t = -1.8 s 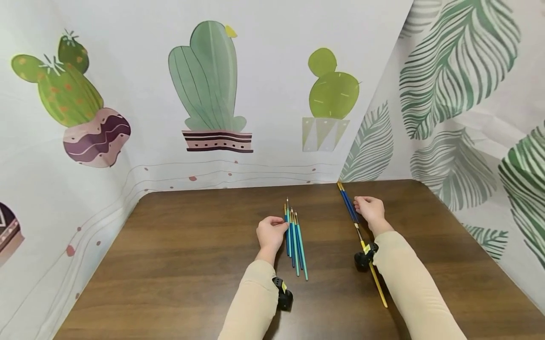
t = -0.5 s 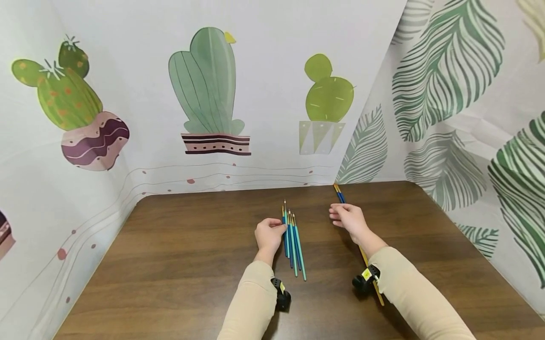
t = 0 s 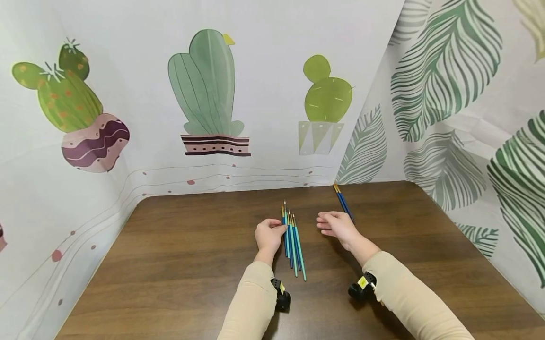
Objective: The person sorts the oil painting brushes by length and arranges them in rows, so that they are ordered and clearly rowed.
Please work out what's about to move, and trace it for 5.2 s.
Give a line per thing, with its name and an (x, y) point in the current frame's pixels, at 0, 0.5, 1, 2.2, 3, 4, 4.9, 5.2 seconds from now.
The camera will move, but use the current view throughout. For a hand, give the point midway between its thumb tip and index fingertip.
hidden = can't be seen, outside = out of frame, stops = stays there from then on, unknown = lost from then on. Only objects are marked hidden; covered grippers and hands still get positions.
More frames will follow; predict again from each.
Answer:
long mint-green paintbrush: (300, 248) (300, 248) (295, 245) (296, 234) (296, 232) (311, 232) (331, 236) (339, 238)
right hand: (323, 215) (310, 227) (303, 225) (296, 218) (294, 216) (309, 217) (329, 219) (336, 220)

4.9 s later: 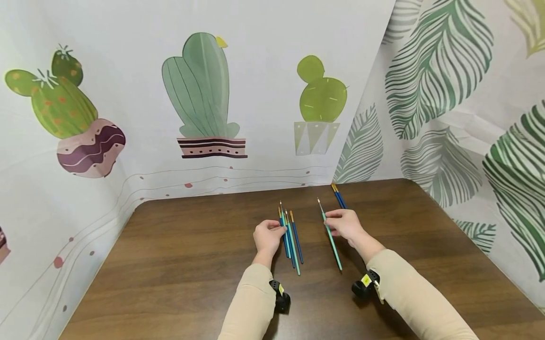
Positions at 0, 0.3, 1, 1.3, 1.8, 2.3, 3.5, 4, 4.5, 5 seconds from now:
long mint-green paintbrush: (330, 235) (337, 237) (354, 242) (360, 245) (367, 252) (371, 258) stops
right hand: (327, 219) (334, 220) (350, 223) (356, 226) (364, 234) (367, 241) (367, 246) (367, 245) (370, 236) (360, 229)

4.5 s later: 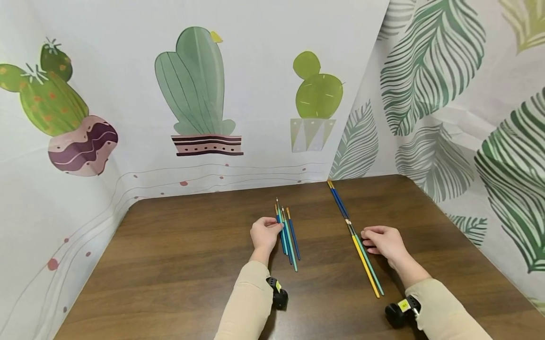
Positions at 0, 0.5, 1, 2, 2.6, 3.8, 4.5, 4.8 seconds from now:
right hand: (366, 232) (356, 225) (334, 219) (299, 218) (294, 217) (288, 224) (293, 219) (297, 214)

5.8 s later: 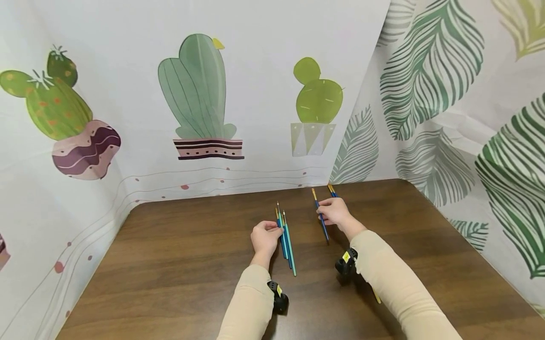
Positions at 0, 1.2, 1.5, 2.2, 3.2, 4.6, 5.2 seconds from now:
short dark blue paintbrush: (321, 216) (346, 203) (347, 201) (346, 203) (342, 201) (345, 204) (345, 204)
right hand: (320, 207) (345, 195) (347, 194) (346, 197) (345, 198) (351, 196) (349, 194)

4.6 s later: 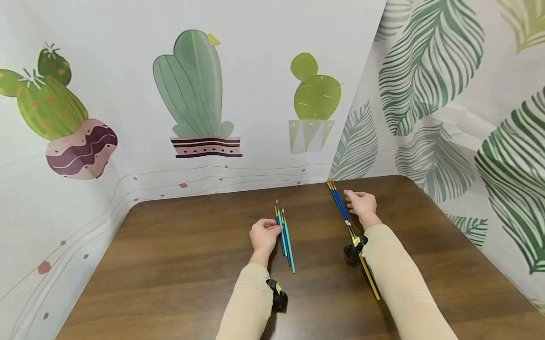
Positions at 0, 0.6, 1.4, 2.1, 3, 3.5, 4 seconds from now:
right hand: (350, 192) (348, 191) (331, 195) (308, 207) (291, 217) (289, 220) (286, 224)

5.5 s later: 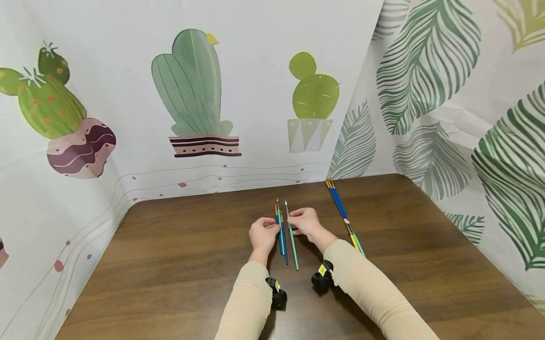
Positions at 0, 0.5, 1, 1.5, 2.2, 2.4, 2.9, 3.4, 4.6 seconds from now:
long mint-green paintbrush: (292, 236) (303, 233) (318, 232) (332, 231) (351, 237) (357, 240) (365, 247) (368, 252) (367, 257)
right hand: (289, 219) (301, 216) (316, 213) (330, 211) (348, 215) (352, 218) (360, 225) (361, 229) (361, 237)

